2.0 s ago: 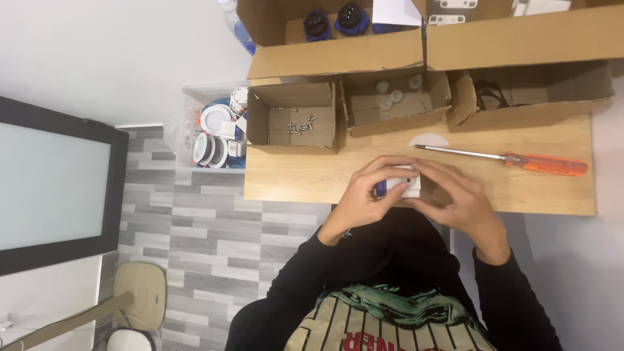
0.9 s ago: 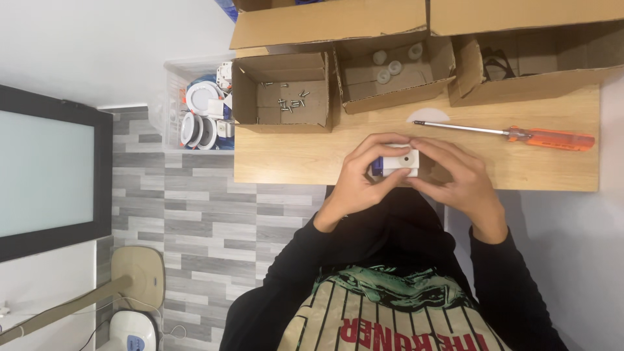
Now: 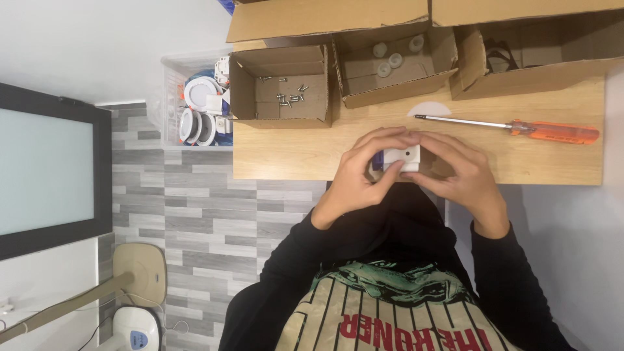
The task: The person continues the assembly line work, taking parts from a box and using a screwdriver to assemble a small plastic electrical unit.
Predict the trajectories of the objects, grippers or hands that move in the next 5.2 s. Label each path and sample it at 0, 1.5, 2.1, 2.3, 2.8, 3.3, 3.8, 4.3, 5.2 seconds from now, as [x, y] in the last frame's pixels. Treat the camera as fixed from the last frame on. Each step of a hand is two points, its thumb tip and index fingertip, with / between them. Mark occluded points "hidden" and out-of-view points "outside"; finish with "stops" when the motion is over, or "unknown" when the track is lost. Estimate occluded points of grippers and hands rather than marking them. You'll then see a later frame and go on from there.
white and blue plastic electrical unit: [398, 159] [404, 166] [399, 161] [396, 157] [394, 156] [393, 168] [382, 158] stops
orange-handled screwdriver: [516, 128] [516, 128] [516, 128] [516, 128] [516, 128] [516, 128] [515, 131] [525, 172] [492, 194]
small white plastic ring: [407, 153] hidden hidden [382, 128] [377, 92] [369, 64] stops
left hand: [406, 163]/[410, 145] [410, 164]/[426, 160] [406, 150]/[415, 155] [382, 127]/[404, 116] [378, 106]/[391, 106] [408, 181]/[423, 179] [353, 179]/[400, 156] [391, 176]/[386, 147] [393, 174]/[388, 145]
right hand: [404, 172]/[413, 136] [403, 172]/[415, 139] [403, 175]/[414, 139] [403, 175]/[412, 139] [405, 174]/[412, 140] [407, 180]/[420, 139] [534, 144]/[535, 126] [559, 192]/[569, 178] [535, 201]/[527, 192]

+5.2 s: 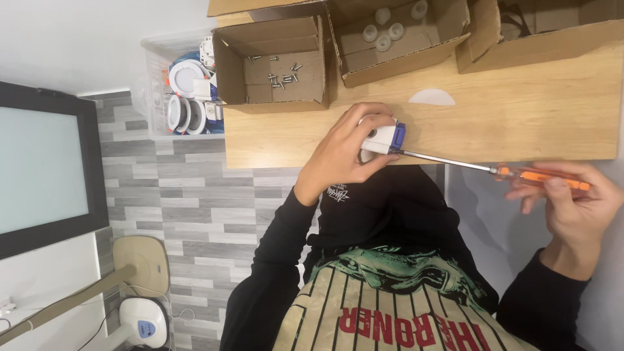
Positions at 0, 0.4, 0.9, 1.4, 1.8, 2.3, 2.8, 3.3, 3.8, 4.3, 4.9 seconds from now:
left hand: [398, 155]/[393, 123] [398, 156]/[393, 123] [397, 156]/[393, 123] [397, 155]/[393, 122] [397, 154]/[393, 122] [399, 154]/[393, 122] [398, 154]/[393, 122] [399, 155]/[392, 122] [385, 153]/[396, 117] stops
right hand: [548, 177]/[538, 168] [536, 188]/[534, 167] [528, 198]/[533, 167] [527, 189]/[541, 179] [533, 177]/[535, 168] [539, 172]/[532, 167] [546, 162]/[524, 168] [529, 186]/[536, 162] [527, 187]/[544, 177] [532, 187]/[544, 177] [532, 194]/[551, 183]

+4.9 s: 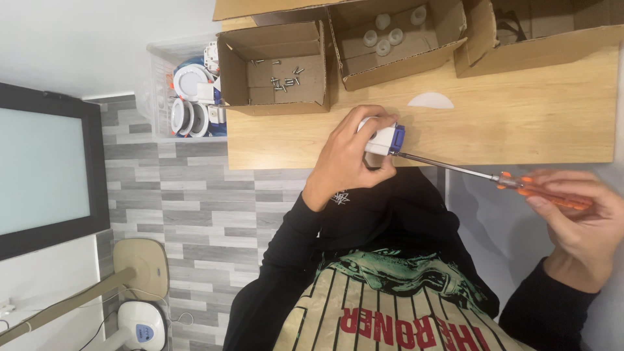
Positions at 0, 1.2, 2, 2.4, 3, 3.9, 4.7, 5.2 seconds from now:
orange-handled screwdriver: [503, 180] [510, 182] [521, 179] [532, 167] [518, 174] [494, 168] stops
small silver screw: [393, 153] [395, 154] [295, 75] hidden hidden hidden hidden hidden
left hand: [386, 156]/[393, 120] [394, 154]/[394, 125] [289, 76]/[280, 85] [400, 168]/[387, 120] [387, 146]/[388, 137] [397, 155]/[398, 128] stops
right hand: [530, 199]/[549, 188] [542, 197]/[549, 187] [542, 204]/[563, 189] [569, 192]/[584, 175] [570, 188]/[575, 175] [538, 169]/[528, 162] [530, 167]/[527, 163] [531, 160]/[524, 158]

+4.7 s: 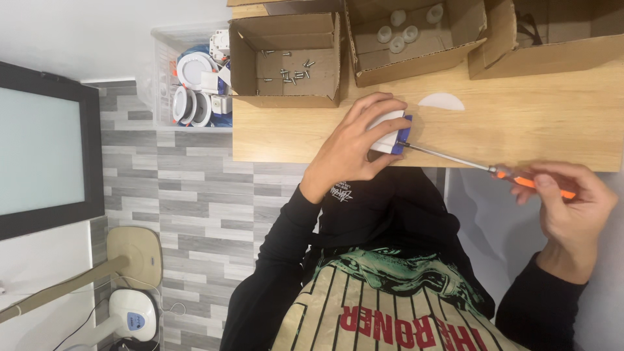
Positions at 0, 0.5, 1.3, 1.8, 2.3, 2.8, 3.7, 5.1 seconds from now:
left hand: [406, 152]/[409, 125] [407, 152]/[408, 125] [407, 152]/[409, 124] [408, 151]/[408, 125] [406, 151]/[407, 125] [395, 143]/[406, 125] stops
right hand: [538, 171]/[535, 167] [540, 164]/[533, 163] [523, 182]/[543, 170] [524, 182]/[542, 172] [529, 176]/[534, 169] [544, 173]/[534, 164] [523, 184]/[531, 172] [541, 194]/[535, 165]

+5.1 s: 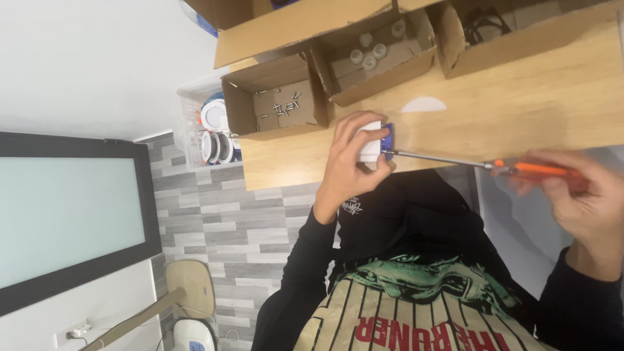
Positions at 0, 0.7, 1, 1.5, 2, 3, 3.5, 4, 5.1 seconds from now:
white and blue plastic electrical unit: [374, 142] [370, 139] [359, 133] [359, 133] [370, 143] [378, 146] stops
orange-handled screwdriver: [496, 166] [539, 186] [555, 182] [593, 183] [620, 170] [567, 182] [569, 187] [549, 186] [522, 188]
small silver screw: hidden hidden hidden hidden hidden [393, 154] [428, 193] [425, 190] [398, 186]
left hand: [384, 155]/[386, 137] [391, 158]/[387, 152] [352, 161]/[350, 150] [277, 113]/[265, 116] [397, 168]/[380, 119] [395, 156]/[387, 148] [386, 151]/[391, 149] [384, 153]/[396, 147] [387, 153]/[398, 144]
right hand: [544, 183]/[534, 154] [587, 197]/[583, 190] [605, 196]/[609, 187] outside outside outside outside [610, 172]/[572, 190] [569, 193]/[559, 173]

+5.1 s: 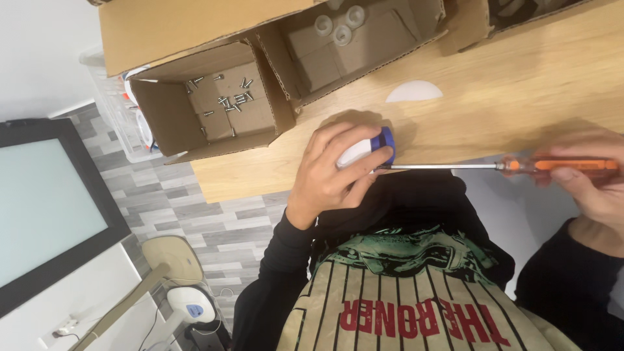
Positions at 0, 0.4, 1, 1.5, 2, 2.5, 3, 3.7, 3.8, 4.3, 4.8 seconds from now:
left hand: [374, 161]/[387, 152] [376, 160]/[388, 150] [378, 161]/[390, 150] [378, 161]/[391, 149] [381, 163]/[392, 151] [384, 161]/[392, 151] [383, 159]/[393, 150] [388, 162]/[394, 149] [386, 161]/[393, 150] [377, 165]/[391, 152] [381, 161]/[390, 151]
right hand: [558, 172]/[550, 150] [582, 175]/[552, 140] [551, 170]/[561, 154] [553, 165]/[554, 146] [568, 157]/[544, 140] [543, 174]/[559, 155] [553, 171]/[558, 153] [550, 171]/[551, 152] [547, 180]/[556, 158] [558, 168]/[553, 149] [543, 171]/[559, 174]

